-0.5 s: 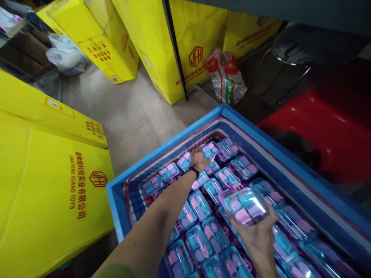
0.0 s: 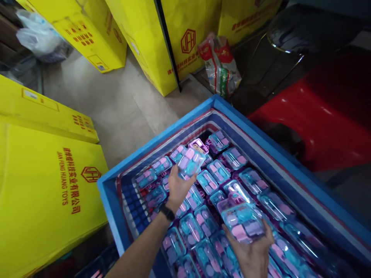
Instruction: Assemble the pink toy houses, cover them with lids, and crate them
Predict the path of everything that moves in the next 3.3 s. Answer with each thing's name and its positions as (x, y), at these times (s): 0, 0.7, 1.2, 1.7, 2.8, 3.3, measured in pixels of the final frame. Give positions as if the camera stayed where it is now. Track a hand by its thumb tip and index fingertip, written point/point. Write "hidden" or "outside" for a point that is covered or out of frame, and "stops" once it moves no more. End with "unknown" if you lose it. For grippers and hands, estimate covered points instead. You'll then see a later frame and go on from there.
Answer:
blue toy house top with clear lid: (190, 162) (172, 191) (151, 183) (147, 181) (173, 185) (170, 184)
pink-purple toy house base: (199, 147) (199, 147) (200, 146) (181, 185) (174, 188) (170, 186)
left hand: (194, 172)/(184, 168) (177, 203)/(168, 192) (159, 191)/(153, 188) (156, 190)/(149, 187) (190, 201)/(174, 187) (194, 198)/(175, 182)
right hand: (225, 226)/(264, 219) (204, 158)/(209, 152) (197, 154)/(211, 144) (175, 191)/(193, 180) (176, 185)/(182, 169) (175, 184)/(177, 169)

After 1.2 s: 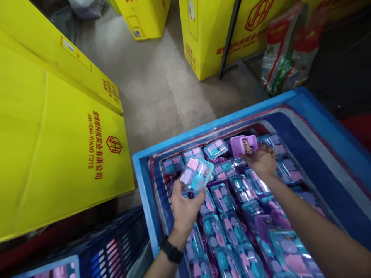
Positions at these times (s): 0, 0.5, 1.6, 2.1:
blue toy house top with clear lid: (196, 175) (192, 171) (225, 185) (222, 183)
pink-purple toy house base: (244, 146) (222, 184) (215, 187) (213, 184)
left hand: (202, 186)/(190, 179) (201, 184)/(187, 178) (229, 206)/(209, 184) (241, 206)/(211, 179)
right hand: (239, 154)/(258, 147) (214, 189)/(236, 183) (225, 185)/(226, 167) (223, 184)/(220, 166)

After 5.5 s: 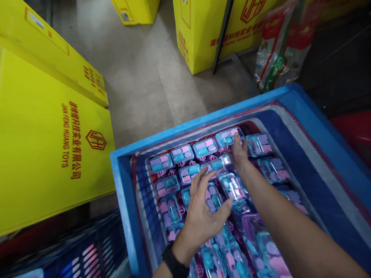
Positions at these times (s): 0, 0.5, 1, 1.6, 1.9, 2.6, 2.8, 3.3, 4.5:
toy house with clear lid: (268, 247) (268, 247) (268, 247) (273, 247) (268, 249) (259, 170) (245, 160) (235, 161) (239, 161)
left hand: (229, 200)/(219, 173) (228, 199)/(219, 176) (234, 203)/(225, 178) (231, 200)/(223, 176) (231, 200)/(222, 176) (231, 199)/(222, 175) (230, 198)/(222, 174) (231, 198)/(222, 174) (236, 204)/(228, 179)

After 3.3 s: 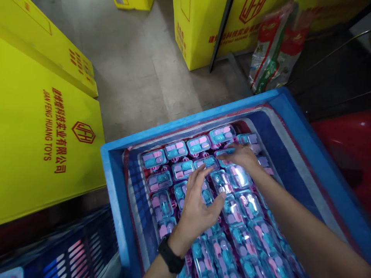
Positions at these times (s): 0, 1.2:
right hand: (216, 157)/(227, 147) (228, 136)/(226, 128)

